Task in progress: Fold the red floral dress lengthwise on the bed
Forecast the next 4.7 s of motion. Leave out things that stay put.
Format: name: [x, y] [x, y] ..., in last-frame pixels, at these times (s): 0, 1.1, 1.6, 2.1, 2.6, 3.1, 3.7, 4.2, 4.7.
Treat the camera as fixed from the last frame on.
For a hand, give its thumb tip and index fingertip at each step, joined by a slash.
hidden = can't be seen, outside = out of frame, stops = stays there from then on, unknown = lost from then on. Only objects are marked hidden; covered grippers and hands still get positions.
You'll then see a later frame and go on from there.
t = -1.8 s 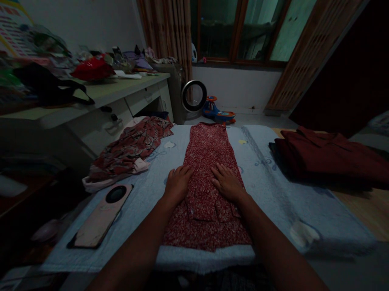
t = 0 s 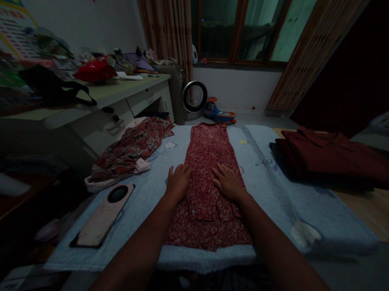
left hand: [186, 175]/[193, 170] [213, 193]/[216, 180] [214, 193]/[216, 179] [213, 193]/[220, 182] stops
right hand: [212, 180]/[212, 169] [218, 180]/[219, 168] [228, 184]/[231, 165] [221, 176]/[225, 161] [233, 172]/[232, 162] [224, 177]/[222, 175] [233, 173]/[229, 170] [226, 179]/[227, 166] [237, 175]/[234, 163]

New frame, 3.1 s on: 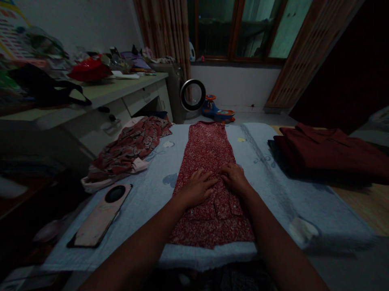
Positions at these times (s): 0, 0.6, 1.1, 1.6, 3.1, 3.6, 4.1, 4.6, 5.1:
right hand: [222, 175]/[220, 174] [231, 171]/[227, 168] [224, 178]/[225, 164] [236, 173]/[232, 161] [215, 177]/[209, 168] [217, 176]/[212, 169] [215, 180]/[212, 169] stops

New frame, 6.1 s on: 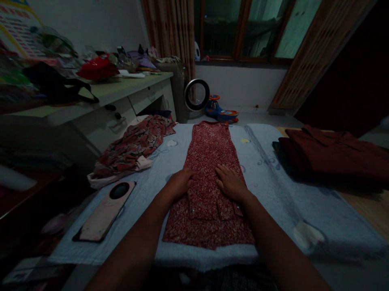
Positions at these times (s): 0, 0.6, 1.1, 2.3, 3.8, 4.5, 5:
left hand: [190, 181]/[193, 182] [195, 184]/[196, 183] [187, 175]/[188, 176] [197, 182]/[198, 183] [217, 182]/[221, 179] [221, 188]/[224, 176] [223, 189]/[225, 175]
right hand: [217, 180]/[215, 169] [217, 180]/[215, 169] [218, 180]/[215, 169] [217, 180]/[215, 169] [225, 177]/[225, 166] [232, 174]/[232, 164] [227, 186]/[226, 172]

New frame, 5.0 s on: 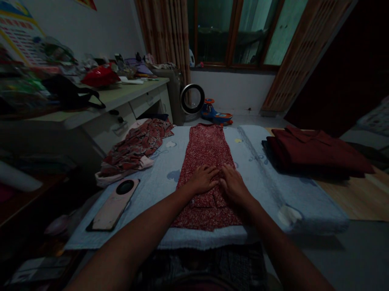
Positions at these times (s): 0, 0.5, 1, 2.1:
right hand: [222, 179]/[221, 167] [222, 193]/[221, 180] [221, 204]/[216, 200] [212, 218]/[201, 209]

